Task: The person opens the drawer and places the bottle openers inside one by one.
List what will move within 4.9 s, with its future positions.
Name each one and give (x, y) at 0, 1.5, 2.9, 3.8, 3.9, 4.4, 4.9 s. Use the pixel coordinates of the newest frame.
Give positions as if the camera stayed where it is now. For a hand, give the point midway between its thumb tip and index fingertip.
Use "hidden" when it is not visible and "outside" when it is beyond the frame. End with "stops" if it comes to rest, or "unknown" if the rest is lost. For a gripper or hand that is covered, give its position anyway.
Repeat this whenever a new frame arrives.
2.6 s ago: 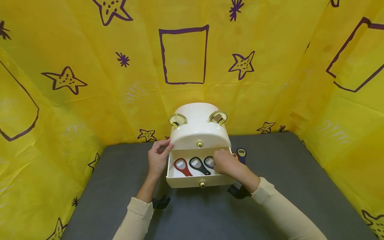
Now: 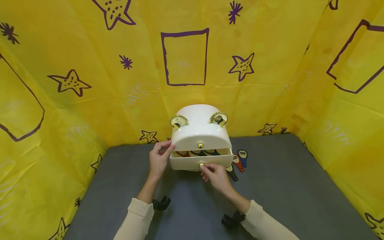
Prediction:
cream curved bottom drawer with gold knob: hidden (200, 167) (203, 180) stops
right hand: (198, 170) (198, 173) (202, 199) (232, 175) (232, 171) (231, 175) (230, 175)

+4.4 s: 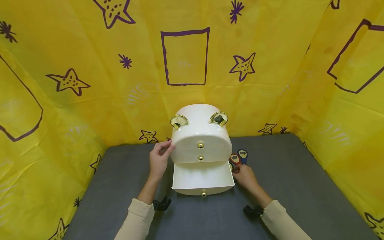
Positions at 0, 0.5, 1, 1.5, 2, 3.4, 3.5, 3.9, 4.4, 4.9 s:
black bottle opener: (232, 169) (232, 169) (232, 168) (236, 162) (244, 153) (226, 173) (225, 173) (219, 176) (196, 178) (196, 178)
right hand: (232, 175) (230, 175) (231, 175) (237, 167) (247, 158) (234, 177) (233, 177) (229, 177) (233, 165) (239, 157)

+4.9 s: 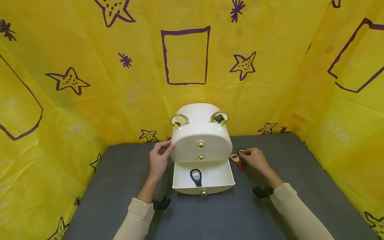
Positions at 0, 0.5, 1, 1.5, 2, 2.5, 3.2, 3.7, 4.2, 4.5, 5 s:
blue bottle opener: (243, 155) (243, 155) (244, 155) (244, 155) (247, 154) (250, 143) (244, 152) (232, 166) (225, 171) (224, 175) (206, 181)
right hand: (240, 156) (243, 162) (247, 162) (248, 162) (248, 161) (253, 149) (249, 157) (237, 171) (233, 176) (230, 177) (234, 165)

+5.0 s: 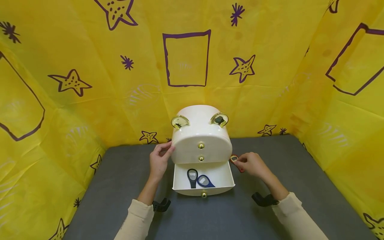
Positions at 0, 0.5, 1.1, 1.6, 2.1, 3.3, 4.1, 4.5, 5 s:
red bottle opener: (236, 162) (237, 162) (237, 161) (237, 161) (237, 162) (239, 167) (226, 169) (225, 170) (212, 177)
right hand: (234, 166) (239, 164) (238, 170) (239, 170) (238, 168) (244, 174) (232, 175) (229, 176) (226, 176)

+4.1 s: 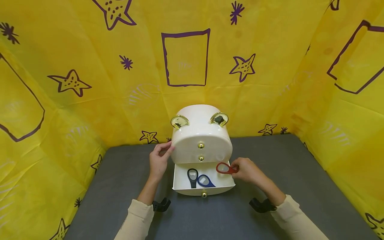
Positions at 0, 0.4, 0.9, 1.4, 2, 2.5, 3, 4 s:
cream curved bottom drawer with gold knob: (203, 181) (203, 181) (203, 181) (203, 181) (203, 181) (204, 181) (203, 178) (201, 167)
red bottle opener: (226, 169) (225, 170) (212, 177) (212, 177) (212, 177) (212, 177) (212, 177) hidden
right hand: (232, 174) (230, 175) (226, 176) (219, 191) (205, 209) (201, 203) (200, 196) (198, 174)

